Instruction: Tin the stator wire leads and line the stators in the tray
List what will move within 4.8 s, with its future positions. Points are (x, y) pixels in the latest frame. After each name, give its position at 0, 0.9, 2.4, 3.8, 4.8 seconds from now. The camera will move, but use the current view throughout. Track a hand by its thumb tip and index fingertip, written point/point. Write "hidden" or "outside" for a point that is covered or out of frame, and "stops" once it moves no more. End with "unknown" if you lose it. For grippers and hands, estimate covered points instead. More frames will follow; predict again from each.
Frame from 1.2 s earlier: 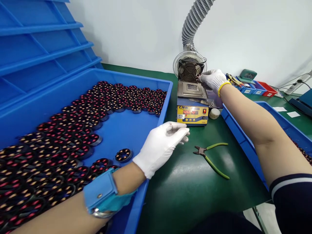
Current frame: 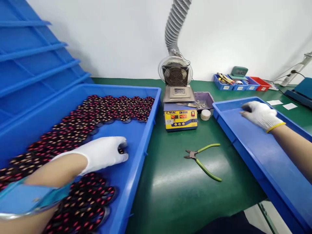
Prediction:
black stator with copper coils: (122, 149) (165, 149) (167, 147) (166, 148) (163, 151)
flat metal scraper: (188, 105) (193, 87) (185, 93) (188, 89) (183, 94)
left hand: (135, 149)/(128, 146) (182, 150)/(179, 143) (181, 151)/(179, 144) stops
right hand: (241, 113)/(242, 109) (197, 88)/(195, 86) (191, 93)/(188, 90) (195, 92)/(192, 89) (189, 97)/(186, 96)

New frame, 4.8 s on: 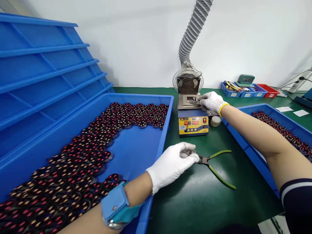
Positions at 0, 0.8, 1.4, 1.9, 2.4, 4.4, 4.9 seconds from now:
black stator with copper coils: (187, 153) (186, 153) (187, 153) (186, 153) (186, 152) (189, 158) (181, 144)
flat metal scraper: (196, 101) (197, 101) (203, 101) (200, 101) (201, 101) hidden (198, 113)
left hand: (199, 157)/(196, 149) (199, 157)/(195, 149) (198, 157)/(195, 149) (198, 158)/(195, 149) (199, 156)/(196, 149) (198, 173)/(197, 160) (190, 146)/(179, 138)
right hand: (201, 104)/(199, 102) (199, 103)/(197, 101) (208, 101)/(207, 100) (203, 101)/(203, 100) (204, 101)/(203, 100) unknown

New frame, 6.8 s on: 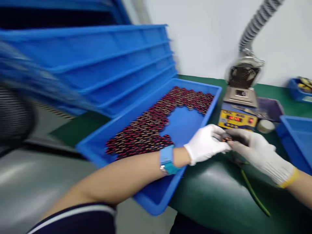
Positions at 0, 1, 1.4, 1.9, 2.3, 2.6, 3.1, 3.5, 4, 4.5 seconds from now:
black stator with copper coils: (226, 139) (232, 131) (229, 132) (235, 134) (231, 133) (228, 132) (230, 127) (233, 128) (247, 104) (259, 84)
left hand: (233, 151)/(227, 137) (236, 160)/(222, 149) (232, 139)/(225, 147) (229, 136)/(230, 140) (233, 155)/(222, 159) (235, 148)/(233, 131) (240, 146)/(228, 147) (222, 123)/(217, 129) unknown
right hand: (230, 143)/(225, 135) (234, 133)/(237, 129) (230, 133)/(229, 129) unknown

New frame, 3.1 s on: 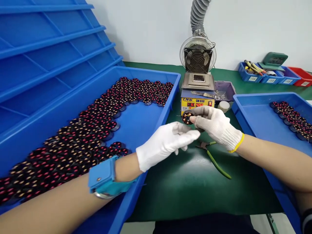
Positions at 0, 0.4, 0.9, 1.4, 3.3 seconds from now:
black stator with copper coils: (188, 118) (190, 118) (202, 90) (211, 68) (177, 108)
left hand: (198, 135)/(189, 139) (175, 115)/(173, 123) unknown

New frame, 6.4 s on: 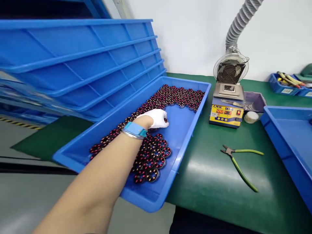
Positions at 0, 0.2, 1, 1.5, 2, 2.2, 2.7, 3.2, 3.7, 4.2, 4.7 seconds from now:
black stator with red coils: (165, 120) (183, 107) (226, 126) (223, 128) (225, 135) (225, 138) (220, 128) (226, 126) (228, 125) (230, 122) (237, 116)
left hand: (174, 116)/(168, 117) (184, 109)/(182, 111) (223, 130)/(218, 128) (220, 135)/(215, 115) (217, 149)/(221, 122) (219, 148)/(223, 133) (214, 135)/(213, 122) (211, 135)/(211, 136) (217, 124)/(210, 134) (221, 133)/(213, 141) (220, 129)/(215, 137)

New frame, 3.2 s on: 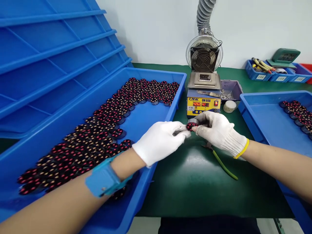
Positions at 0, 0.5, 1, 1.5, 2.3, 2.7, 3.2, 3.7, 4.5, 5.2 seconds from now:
black stator with red coils: (192, 125) (193, 125) (194, 121) (198, 113) (208, 68) (208, 65) (187, 109) (195, 116) (212, 67) (211, 72)
left hand: (185, 134)/(186, 134) (187, 122)/(181, 134) (192, 132)/(184, 143) (190, 128)/(187, 137) (201, 155)/(195, 156) (202, 152)/(199, 151) (194, 121)/(190, 115) (191, 121)/(187, 114) (195, 121)/(194, 122) (196, 122)/(194, 124)
right hand: (193, 129)/(193, 126) (192, 125)/(195, 125) (192, 122)/(197, 120) (197, 113)/(201, 111) (208, 70)/(210, 66) (207, 67)/(210, 64) (186, 109)/(187, 101) (195, 114)/(192, 110) (211, 67)/(213, 69) (211, 70)/(214, 71)

